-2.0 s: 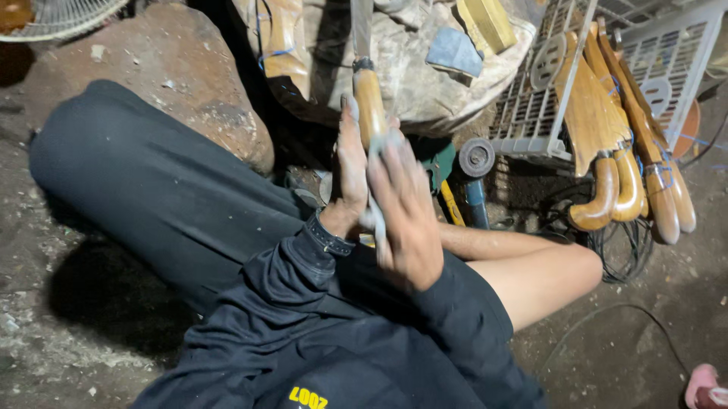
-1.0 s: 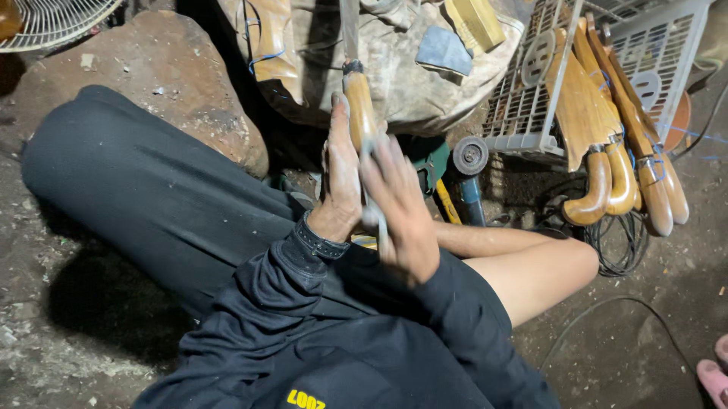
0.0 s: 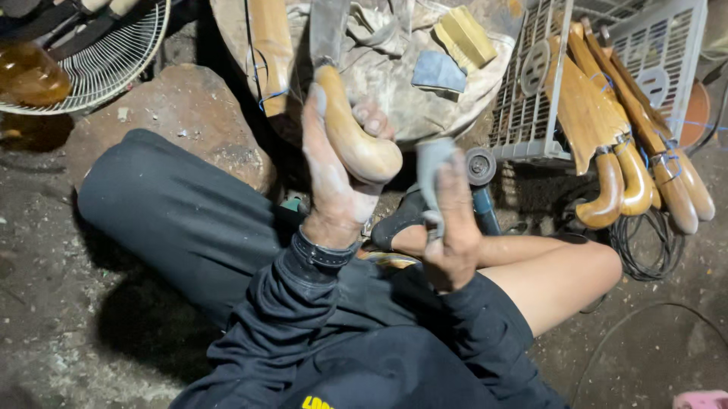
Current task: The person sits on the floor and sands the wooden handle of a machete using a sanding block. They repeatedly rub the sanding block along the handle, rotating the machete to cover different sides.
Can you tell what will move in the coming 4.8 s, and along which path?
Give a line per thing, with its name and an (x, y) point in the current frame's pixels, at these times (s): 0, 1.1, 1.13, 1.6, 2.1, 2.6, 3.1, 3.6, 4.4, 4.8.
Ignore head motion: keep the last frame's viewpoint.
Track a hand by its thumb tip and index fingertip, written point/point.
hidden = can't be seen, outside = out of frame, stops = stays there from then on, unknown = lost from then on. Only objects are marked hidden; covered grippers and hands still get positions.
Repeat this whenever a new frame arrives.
machete with curved wooden handle: (325, 66) (319, 117) (319, 122) (321, 122) (327, 114) (329, 116) (331, 115) (322, 113) (348, 122) (352, 127)
gray oblong sanding block: (432, 182) (373, 184) (380, 173) (372, 216) (340, 193) (341, 171) (353, 191) (354, 202) (351, 168) (360, 173)
left hand: (313, 94)/(351, 114) (305, 140)/(332, 161) (305, 141)/(333, 159) (304, 152)/(339, 167) (319, 184)/(328, 161) (314, 170)/(347, 166) (319, 165)/(333, 149) (304, 153)/(341, 152) (334, 179)/(350, 165) (337, 174)/(353, 158)
right hand: (422, 225)/(432, 174) (394, 198)/(380, 172) (399, 190)/(388, 164) (377, 235)/(353, 193) (356, 218)/(330, 171) (347, 184)/(334, 143) (353, 196)/(336, 154) (380, 246)/(353, 199) (362, 207)/(350, 158) (363, 197)/(356, 158)

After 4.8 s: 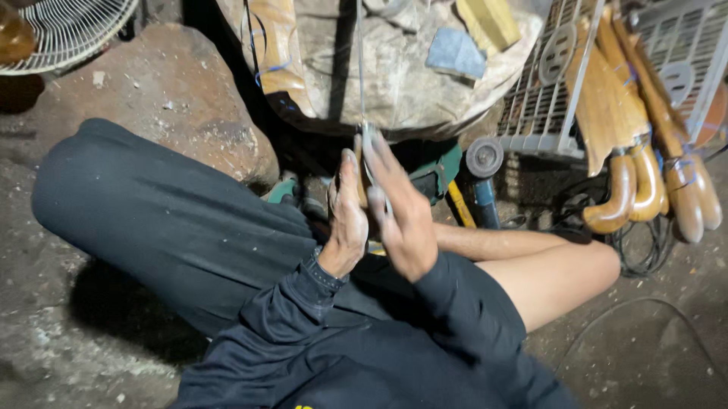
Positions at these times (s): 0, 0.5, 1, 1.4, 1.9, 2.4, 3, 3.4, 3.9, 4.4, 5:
machete with curved wooden handle: (363, 110) (367, 115) (382, 115) (392, 109) (389, 115) (379, 115) (384, 107) (390, 117) (399, 113) stops
gray oblong sanding block: (373, 169) (380, 227) (411, 180) (398, 171) (391, 229) (387, 242) (389, 167) (395, 203) (409, 162) (400, 203) (410, 164)
left hand: (344, 164)/(362, 145) (348, 150)/(374, 154) (367, 154)/(388, 153) (380, 156)/(391, 164) (376, 150)/(391, 151) (361, 148)/(384, 157) (367, 151)/(390, 162) (375, 152)/(390, 165) (382, 153)/(401, 158) (390, 152)/(398, 162) (388, 149)/(410, 159)
right hand: (375, 196)/(370, 153) (382, 235)/(373, 186) (414, 212)/(410, 173) (399, 206)/(394, 157) (397, 235)/(393, 192) (404, 273)/(385, 224) (406, 210)/(386, 144) (398, 221)/(391, 158) (423, 210)/(409, 158) (408, 226)/(402, 174) (418, 202)/(404, 149)

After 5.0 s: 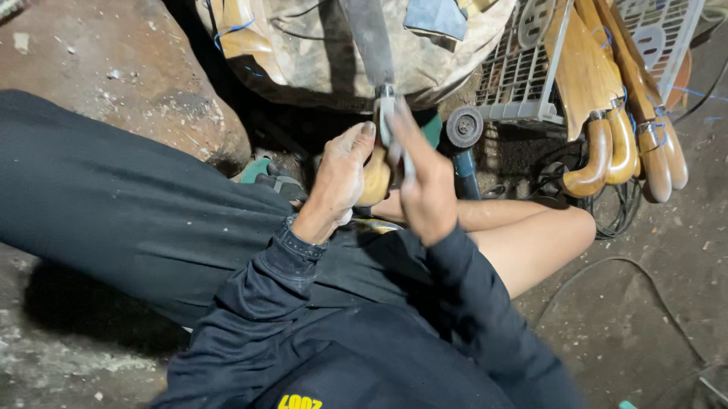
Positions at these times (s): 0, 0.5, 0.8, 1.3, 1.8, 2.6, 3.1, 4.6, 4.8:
machete with curved wooden handle: (383, 84) (386, 61) (386, 54) (403, 72) (405, 67) (398, 74) (385, 76) (366, 95) (360, 91)
gray oblong sanding block: (394, 136) (388, 223) (399, 105) (417, 154) (457, 142) (382, 160) (394, 203) (361, 135) (353, 148)
left hand: (369, 124)/(392, 134) (363, 103)/(394, 111) (366, 107)/(392, 104) (391, 120)/(406, 121) (391, 119)/(417, 125) (365, 115)/(401, 129) (366, 121)/(397, 133) (331, 122)/(374, 122) (320, 124)/(369, 132)
right hand: (402, 178)/(387, 120) (392, 249)/(394, 197) (415, 153)/(398, 99) (407, 194)/(418, 150) (470, 160)/(459, 126) (384, 215)/(371, 166) (395, 233)/(392, 195) (380, 172)/(356, 141) (382, 177)/(353, 145)

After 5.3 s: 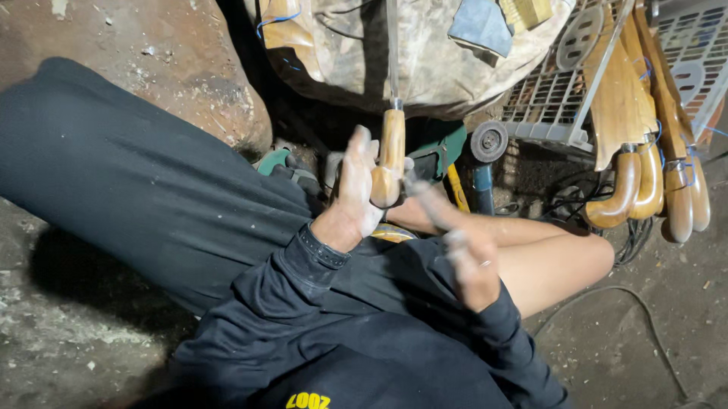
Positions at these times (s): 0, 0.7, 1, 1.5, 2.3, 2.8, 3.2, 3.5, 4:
machete with curved wooden handle: (396, 100) (373, 91) (378, 91) (391, 94) (381, 85) (378, 89) (355, 88) stops
gray oblong sanding block: (430, 204) (399, 184) (386, 159) (416, 223) (403, 195) (392, 172) (433, 173) (387, 195) (377, 176)
left hand: (360, 129)/(397, 146) (372, 137)/(378, 146) (380, 161)/(387, 133) (389, 131)/(401, 130) (380, 132)/(392, 129) (365, 130)/(385, 136) (349, 133)/(360, 136) (331, 126)/(360, 136) (334, 127)/(358, 127)
right hand: (453, 232)/(421, 193) (398, 213)/(396, 161) (402, 198)/(390, 150) (402, 246)/(414, 198) (399, 229)/(398, 180) (408, 208)/(389, 157) (447, 195)/(432, 165) (390, 224)/(379, 176) (374, 180)/(370, 144)

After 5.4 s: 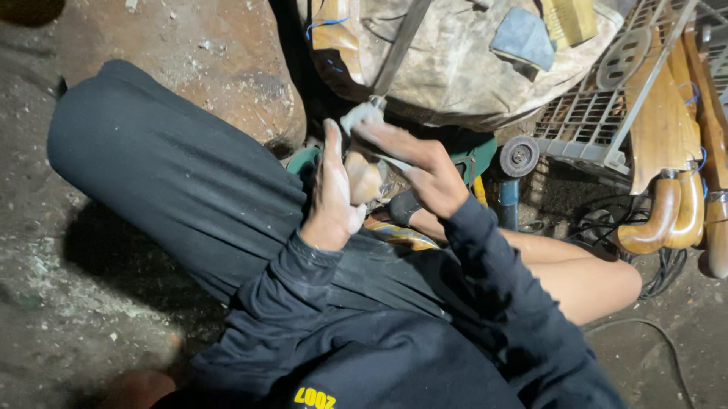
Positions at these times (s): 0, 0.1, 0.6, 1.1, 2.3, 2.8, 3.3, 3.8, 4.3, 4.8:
machete with curved wooden handle: (379, 93) (380, 101) (379, 102) (393, 103) (422, 117) (313, 51) (305, 184) (334, 187) (345, 202) (340, 204)
gray oblong sanding block: (370, 127) (373, 160) (367, 163) (418, 150) (504, 34) stops
blue sandpaper piece: (522, 39) (522, 39) (522, 39) (522, 39) (503, 64) (544, 114) (499, 87) (521, 90) (500, 96) (415, 103)
left hand: (325, 134)/(362, 128) (323, 114)/(363, 135) (330, 115)/(362, 130) (333, 118)/(380, 144) (407, 200)/(405, 182) (460, 133)/(460, 140) (456, 164)/(440, 162) (378, 160)/(377, 162) (385, 152)/(387, 148) (389, 152)/(392, 146)
right hand: (385, 167)/(356, 128) (402, 198)/(375, 148) (383, 198)/(370, 152) (447, 195)/(427, 156) (496, 84)/(500, 80) (522, 128)/(513, 148) (485, 102)/(470, 110) (510, 98)/(526, 92) (475, 111)/(494, 102) (404, 138)/(405, 97)

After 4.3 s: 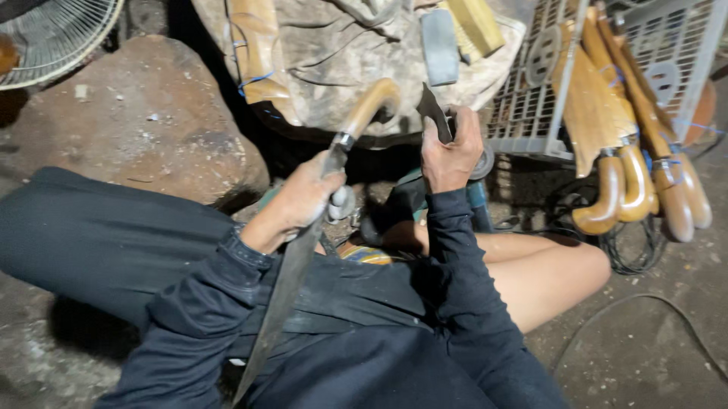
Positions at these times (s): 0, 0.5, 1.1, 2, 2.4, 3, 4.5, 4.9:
blue sandpaper piece: (433, 114) (347, 140) (382, 92) (359, 115) (358, 93) (344, 132) (392, 116) (349, 144)
left hand: (342, 176)/(344, 172) (345, 176)/(348, 169) (352, 180)/(346, 171) (349, 185)/(342, 177) (347, 179)/(345, 176) (345, 174)/(348, 155) (351, 173)/(347, 170) (351, 182)/(355, 165)
right hand: (428, 122)/(445, 111) (362, 159)/(353, 121) (395, 121)/(394, 87) (375, 146)/(359, 113) (362, 132)/(357, 98) (349, 144)/(353, 114) (394, 126)/(388, 125) (361, 158)/(357, 119)

